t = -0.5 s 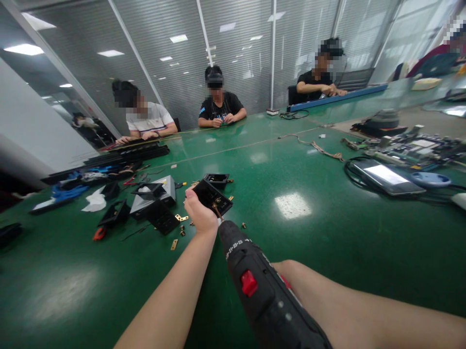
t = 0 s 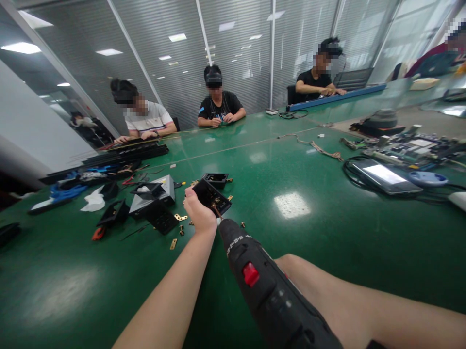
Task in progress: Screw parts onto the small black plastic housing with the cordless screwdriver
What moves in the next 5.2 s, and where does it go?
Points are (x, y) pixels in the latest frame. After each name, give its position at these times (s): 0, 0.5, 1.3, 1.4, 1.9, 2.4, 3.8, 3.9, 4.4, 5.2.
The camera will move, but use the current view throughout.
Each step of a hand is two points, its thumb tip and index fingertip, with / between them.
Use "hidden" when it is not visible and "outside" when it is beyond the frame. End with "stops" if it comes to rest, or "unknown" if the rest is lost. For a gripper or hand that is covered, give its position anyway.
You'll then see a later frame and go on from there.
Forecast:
black cordless screwdriver with red switch: (271, 295) (270, 296) (276, 292) (272, 291) (275, 285) (270, 268) (267, 261) (268, 260) (269, 258) (273, 257)
small black plastic housing: hidden (213, 198) (214, 197) (214, 197) (216, 197) (223, 202) stops
right hand: outside/(289, 323) outside/(293, 322) outside/(294, 317) outside/(292, 312) outside/(293, 324) outside/(286, 315) outside/(276, 311) outside/(277, 310) (278, 344)/(275, 300) (282, 334)/(270, 293)

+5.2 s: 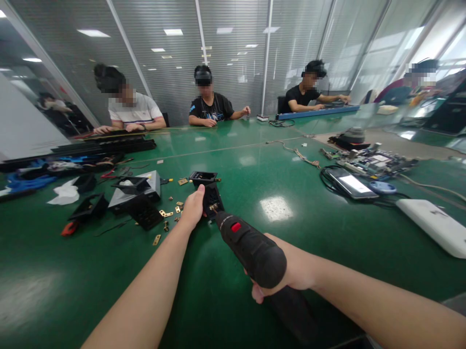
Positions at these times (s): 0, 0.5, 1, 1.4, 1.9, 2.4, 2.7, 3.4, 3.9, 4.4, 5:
right hand: (258, 316)/(250, 282) (257, 317)/(251, 285) (257, 319)/(251, 287) (257, 320)/(253, 293) (255, 321)/(258, 295) (254, 318)/(257, 292) (254, 322)/(258, 293) (254, 323)/(259, 292) (253, 324)/(258, 292) (253, 322)/(258, 293) (254, 320)/(262, 288)

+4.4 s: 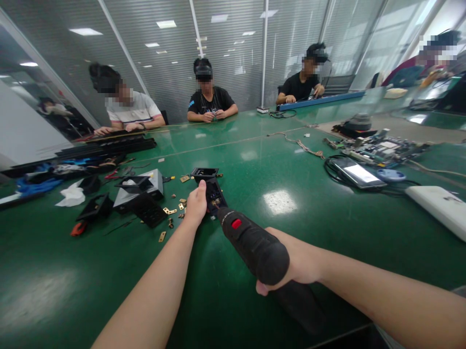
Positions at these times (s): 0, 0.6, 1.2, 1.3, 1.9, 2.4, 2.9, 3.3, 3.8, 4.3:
right hand: (259, 314)/(263, 285) (259, 312)/(266, 280) (258, 319)/(264, 285) (259, 317)/(266, 283) (257, 317)/(263, 286) (257, 318)/(264, 284) (257, 322)/(263, 284) (259, 325)/(263, 283) (261, 321)/(263, 284) (259, 319)/(263, 284)

